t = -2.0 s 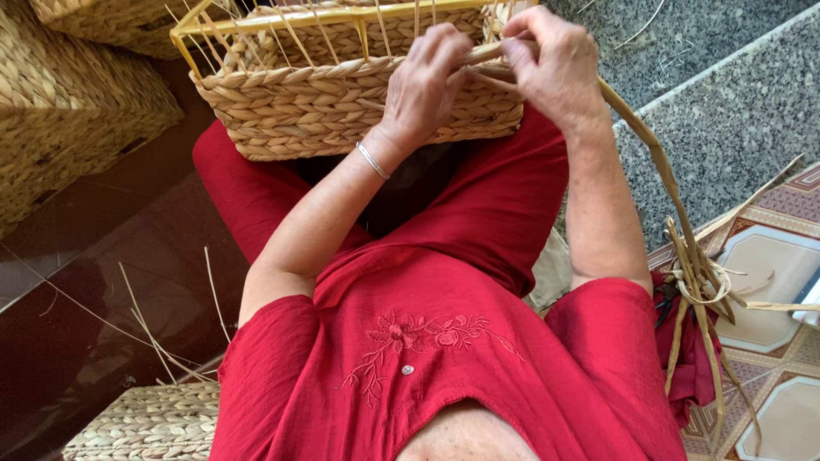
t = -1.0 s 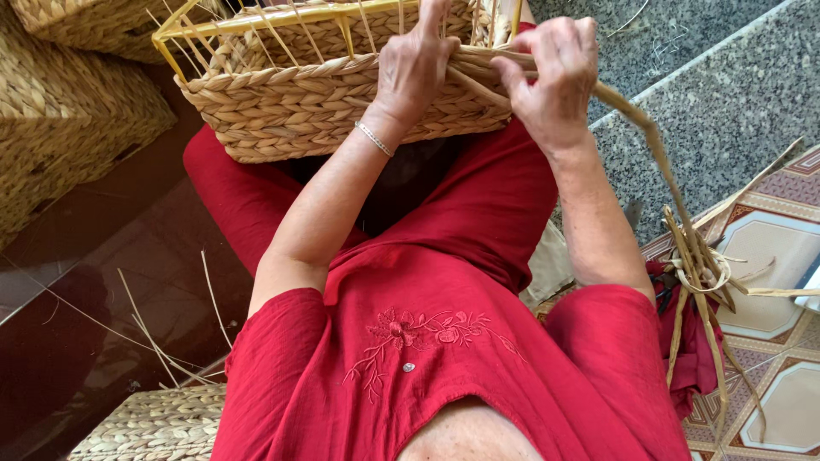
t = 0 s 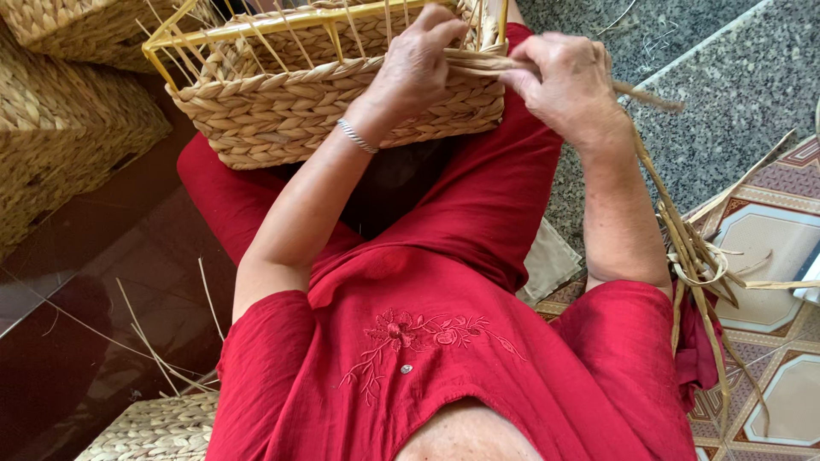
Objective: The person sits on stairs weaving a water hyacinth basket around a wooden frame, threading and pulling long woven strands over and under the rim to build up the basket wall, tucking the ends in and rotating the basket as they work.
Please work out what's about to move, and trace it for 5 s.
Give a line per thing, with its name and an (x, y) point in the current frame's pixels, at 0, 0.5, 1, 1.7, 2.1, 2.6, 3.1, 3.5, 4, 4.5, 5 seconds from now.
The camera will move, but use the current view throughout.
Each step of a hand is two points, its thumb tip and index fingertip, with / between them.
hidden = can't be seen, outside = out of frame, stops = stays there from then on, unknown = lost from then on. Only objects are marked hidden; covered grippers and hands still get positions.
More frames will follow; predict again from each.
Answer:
long water hyacinth strand: (647, 164) (538, 104) (620, 153) (649, 159) (650, 96) (661, 72) (647, 165) (618, 94) (637, 94) (624, 134) (622, 96)
short water hyacinth strand: (628, 90) (613, 34) (586, 89) (561, 42) (542, 69) (519, 102) (503, 93) (517, 84) (487, 12) outside (483, 7)
left hand: (452, 53)/(465, 20) (462, 76)/(461, 28) (453, 47)/(449, 43) (479, 32)/(477, 14) (473, 82)/(479, 53) (471, 65)/(468, 55) (477, 31)/(471, 2) (485, 48)/(494, 22) (487, 29)/(473, 9) (486, 41)/(480, 26) (440, 129)/(456, 106)
right hand: (500, 74)/(511, 65) (508, 29)/(510, 25) (477, 57)/(500, 48) (516, 97)/(529, 84) (506, 44)/(520, 46) (492, 50)/(514, 38) (503, 52)/(513, 56) (514, 104)/(520, 80) (547, 5)/outside (489, 5)/outside outside

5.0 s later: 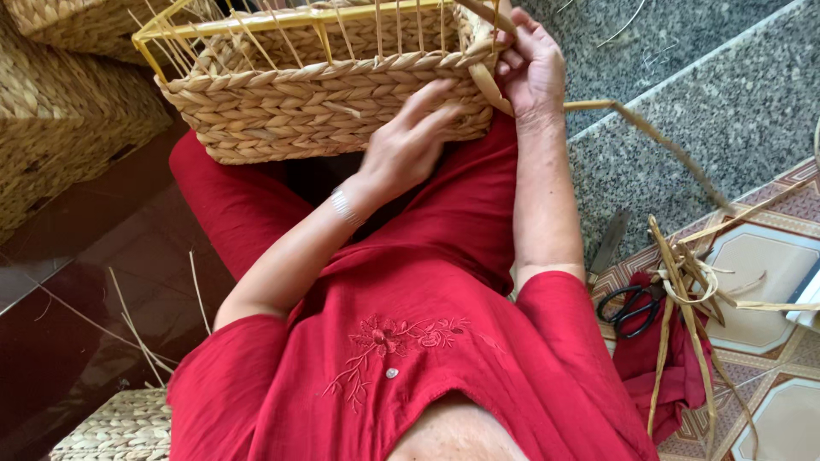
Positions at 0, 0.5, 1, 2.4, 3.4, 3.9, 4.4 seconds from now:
woven basket with yellow frame: (323, 83) (343, 81) (360, 82) (330, 85) (401, 77) (346, 140) (363, 135)
long water hyacinth strand: (621, 109) (636, 80) (627, 69) (674, 86) (469, 36) (405, 116) (558, 235)
short water hyacinth strand: (487, 14) (522, 14) (535, 5) hidden (408, 114) (339, 180) (361, 186)
left hand: (437, 133)/(454, 110) (212, 117)/(171, 96) (239, 104)/(190, 80) (486, 53)/(485, 63) (267, 54)/(270, 70) (246, 143)/(221, 133) (273, 139)/(277, 117)
right hand: (525, 5)/outside outside/(535, 17) outside/(543, 1) (513, 17)/(511, 20) (507, 49)/(537, 26) (452, 115)/(487, 111) (416, 187)/(432, 152)

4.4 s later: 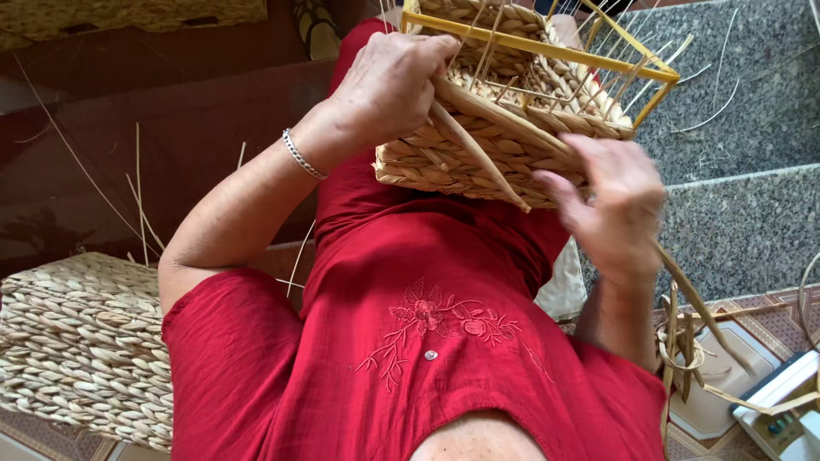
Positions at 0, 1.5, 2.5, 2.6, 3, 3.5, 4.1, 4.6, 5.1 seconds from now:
long water hyacinth strand: (666, 259) (644, 138) (674, 134) (675, 136) (655, 141) (628, 164) (634, 163) (642, 166) (639, 176)
short water hyacinth strand: (480, 154) (468, 158) (533, 84) (517, 60) (525, 126) (534, 86) (499, 98) (481, 95) (485, 113)
left hand: (426, 75)/(444, 57) (439, 73)/(426, 69) (455, 103)/(465, 86) (455, 89)/(462, 73) (432, 125)/(456, 94) (469, 98)/(457, 83) (468, 106)/(467, 92) (442, 133)/(439, 126) (460, 96)/(458, 85)
right hand: (542, 173)/(575, 149) (489, 107)/(516, 116) (528, 87)/(577, 21) (519, 79)/outside (507, 55)/(510, 49) (468, 127)/(473, 124) (506, 105)/(524, 100) (497, 114)/(518, 117) (499, 133)/(518, 135)

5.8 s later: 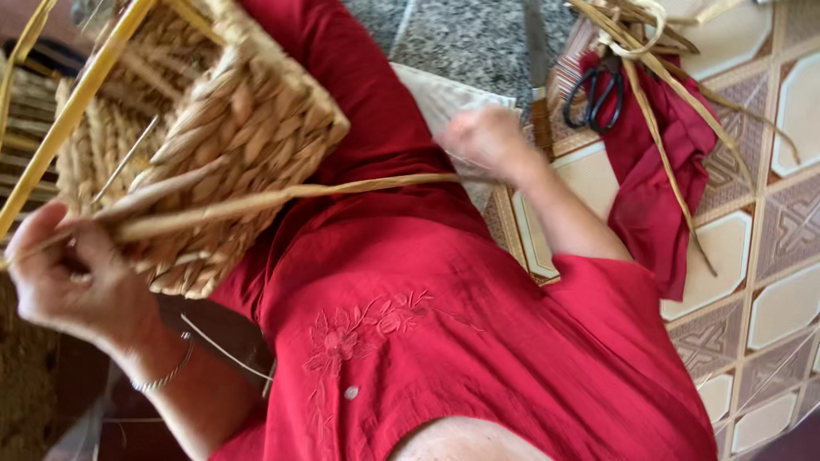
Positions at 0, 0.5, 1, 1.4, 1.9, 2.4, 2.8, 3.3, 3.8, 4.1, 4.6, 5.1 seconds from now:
woven basket with yellow frame: (186, 141) (181, 137) (149, 101) (118, 83) (128, 75) (124, 65) (114, 84) (133, 80) (105, 92) (142, 82) (136, 78) (144, 86)
long water hyacinth strand: (301, 192) (303, 191) (265, 128) (144, 144) (182, 130) (189, 123) (333, 128) (310, 95) (330, 125) (355, 125) outside outside
short water hyacinth strand: (164, 190) (159, 196) (140, 111) hidden hidden hidden hidden hidden hidden hidden hidden hidden
long bent water hyacinth strand: hidden (614, 44) outside outside outside outside (365, 4) outside outside (379, 8) (307, 49) (277, 69)
left hand: (78, 217)/(61, 206) (84, 223)/(60, 217) (103, 171)/(86, 175) (149, 171)/(122, 170) (97, 97)/(40, 93) (111, 97)/(68, 71) (146, 135)/(99, 94) (161, 92)/(125, 117) (139, 125)/(90, 117) (133, 121)/(120, 124) (114, 88)/(81, 77) (199, 118)/(155, 83)
right hand: (444, 129)/(456, 128) outside (171, 105)/(169, 84) (123, 119)/(129, 103) (163, 101)/(149, 90) (226, 128)/(204, 97) (116, 57)/(80, 46) (107, 51)/(95, 38) (133, 81)/(118, 32) (158, 73)/(183, 33) outside (314, 60)/(287, 47)

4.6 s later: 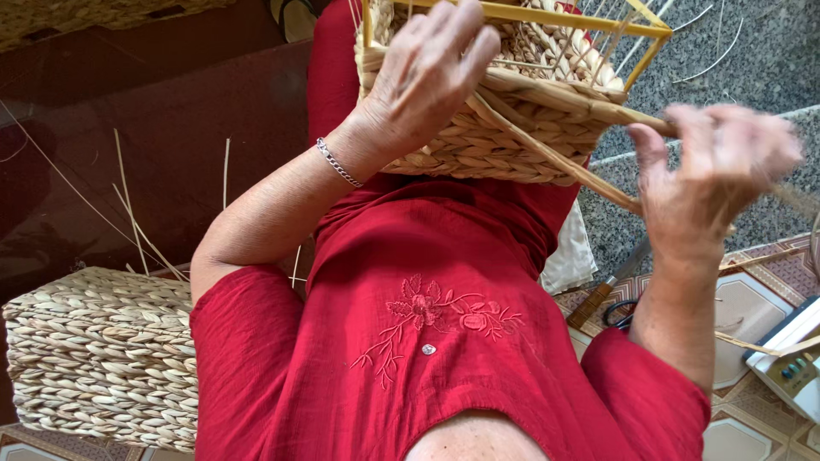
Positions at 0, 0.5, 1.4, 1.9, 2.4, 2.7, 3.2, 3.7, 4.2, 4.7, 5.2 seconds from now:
woven basket with yellow frame: (493, 79) (488, 85) (493, 78) (486, 68) (457, 43) (449, 50) (460, 37) (462, 37) (455, 55) (483, 54) (494, 63)
long water hyacinth strand: (641, 120) (676, 156) (556, 248) (536, 216) (519, 188) (502, 177) (515, 164) (515, 165) (513, 161) (533, 219) (538, 223)
long bent water hyacinth strand: (602, 190) (561, 168) (639, 27) (512, 16) outside outside outside outside outside (565, 192) (532, 172)
left hand: (470, 64)/(476, 47) (481, 128)/(498, 94) (493, 87)/(479, 76) (465, 116)/(482, 92) outside outside outside outside (481, 30)/(490, 24) (490, 47)/(497, 41) (479, 57)/(485, 52)
right hand: (631, 123)/(670, 123) (573, 184)/(581, 168) (514, 125)/(523, 105) (500, 75)/(503, 64) (482, 51)/(476, 30) (460, 66)/(471, 33) (448, 63)/(468, 21) (456, 56)/(480, 20) (482, 51)/outside (494, 103)/(517, 96) (488, 111)/(514, 96)

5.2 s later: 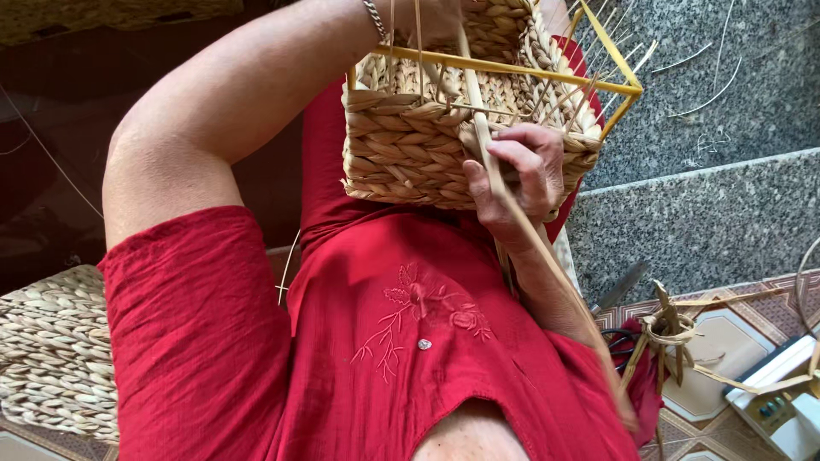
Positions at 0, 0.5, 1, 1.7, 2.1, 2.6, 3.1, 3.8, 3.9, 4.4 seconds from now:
woven basket with yellow frame: (471, 109) (472, 113) (470, 112) (469, 124) (466, 131) (468, 129) (460, 119) (474, 118) (474, 114) (472, 124)
long water hyacinth strand: (505, 266) hidden hidden (469, 165) (490, 219) (490, 219) (490, 219) (492, 223) (491, 224) (496, 240)
long bent water hyacinth strand: (512, 205) (477, 100) (437, 26) (565, 63) (565, 64) (566, 67) (588, 47) (615, 117) (535, 193) (580, 243)
left hand: (466, 93)/(473, 86) (457, 100)/(463, 95) (462, 113)/(466, 108) (486, 123)/(491, 117) (498, 126)/(517, 128) (494, 119)/(513, 117) unknown
right hand: (465, 153)/(489, 142) (459, 152)/(501, 135) (454, 150)/(467, 135) (457, 176)/(470, 155) (565, 141)/(574, 143) (529, 142)/(538, 137) (509, 116)/(525, 120) (517, 182)/(550, 195) (530, 210)/(569, 219) (630, 343)/(648, 342)

